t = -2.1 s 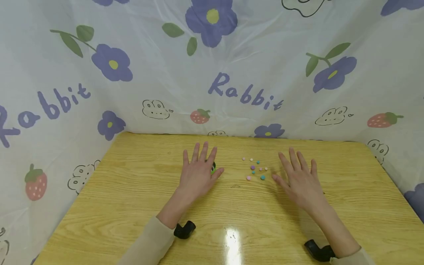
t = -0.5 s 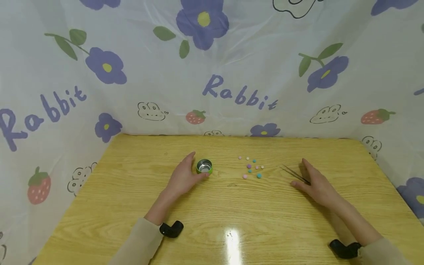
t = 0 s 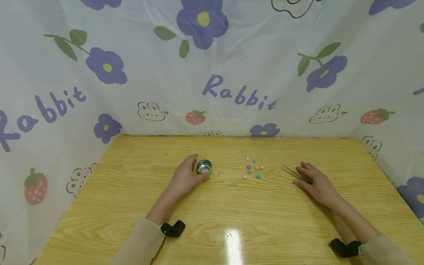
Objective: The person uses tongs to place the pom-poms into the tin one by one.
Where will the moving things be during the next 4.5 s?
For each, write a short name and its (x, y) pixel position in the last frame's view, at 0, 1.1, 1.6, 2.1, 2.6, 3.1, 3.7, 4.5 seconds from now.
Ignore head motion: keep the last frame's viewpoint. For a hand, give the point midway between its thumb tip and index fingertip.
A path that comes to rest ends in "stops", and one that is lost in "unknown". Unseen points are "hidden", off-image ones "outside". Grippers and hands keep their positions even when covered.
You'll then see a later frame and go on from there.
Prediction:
metal tweezers: (295, 174) (294, 174) (292, 171) (286, 173) (281, 171) (277, 171) (277, 172) (276, 168)
right hand: (288, 172) (286, 173) (284, 171) (279, 171) (275, 172) (271, 173) stops

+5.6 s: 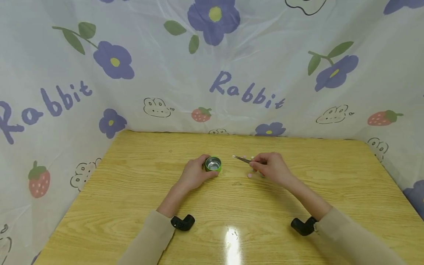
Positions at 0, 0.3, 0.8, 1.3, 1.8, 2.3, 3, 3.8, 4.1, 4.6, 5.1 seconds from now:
metal tweezers: (249, 161) (241, 161) (229, 165) (230, 164) (235, 163) (251, 161) (278, 162) (285, 178) (282, 178) stops
small white pom-pom: (234, 156) (225, 155) (214, 161) hidden hidden hidden hidden hidden hidden hidden hidden
right hand: (244, 164) (236, 163) (225, 166) (223, 167) (230, 164) (246, 163) (272, 166) (277, 180) (277, 181) stops

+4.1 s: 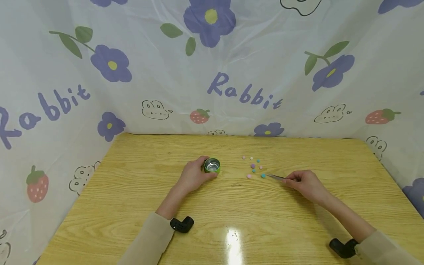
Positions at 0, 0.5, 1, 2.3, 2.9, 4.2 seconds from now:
metal tweezers: (281, 178) (279, 179) (279, 179) (270, 166) (255, 165) (231, 167)
large teal pom-pom: (263, 175) (263, 175) (262, 174) (253, 161) (238, 160) (215, 162)
right hand: (276, 181) (274, 182) (273, 181) (263, 169) (250, 169) (225, 170)

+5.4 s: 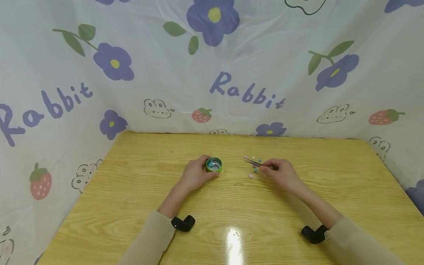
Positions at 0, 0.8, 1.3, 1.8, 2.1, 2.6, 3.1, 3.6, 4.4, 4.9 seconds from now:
metal tweezers: (258, 164) (276, 170) (279, 172) (279, 172) (279, 172) (279, 173) (277, 167) (267, 165) (241, 166) (234, 166)
small pink pom-pom: (263, 167) (263, 167) (263, 167) (263, 167) (263, 167) (263, 167) (261, 160) (252, 158) (226, 160) (219, 161)
right hand: (254, 168) (270, 172) (272, 173) (272, 174) (272, 174) (272, 174) (270, 170) (261, 167) (237, 169) (230, 168)

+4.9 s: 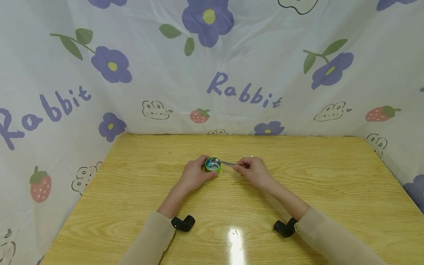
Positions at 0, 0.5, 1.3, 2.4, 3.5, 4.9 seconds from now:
metal tweezers: (233, 165) (229, 165) (231, 164) (264, 166) (270, 170) (270, 170)
right hand: (228, 167) (225, 167) (227, 167) (257, 168) (264, 171) (264, 171)

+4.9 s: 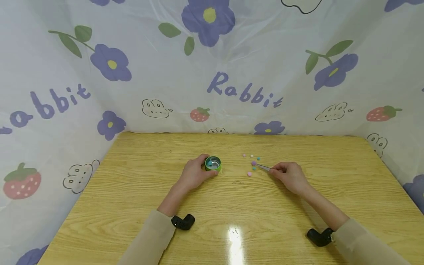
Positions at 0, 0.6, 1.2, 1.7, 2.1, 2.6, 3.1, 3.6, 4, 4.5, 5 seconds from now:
metal tweezers: (270, 169) (264, 166) (255, 163) (240, 162) (233, 164) (231, 166) (231, 166) (238, 168) (246, 168) (265, 165) (273, 163)
purple pom-pom: (254, 163) (249, 159) (239, 158) (225, 157) (217, 160) (215, 161) hidden hidden hidden hidden hidden
right hand: (263, 170) (259, 167) (249, 166) (235, 164) (229, 167) (227, 168) (226, 168) (233, 169) (240, 170) (259, 168) (267, 164)

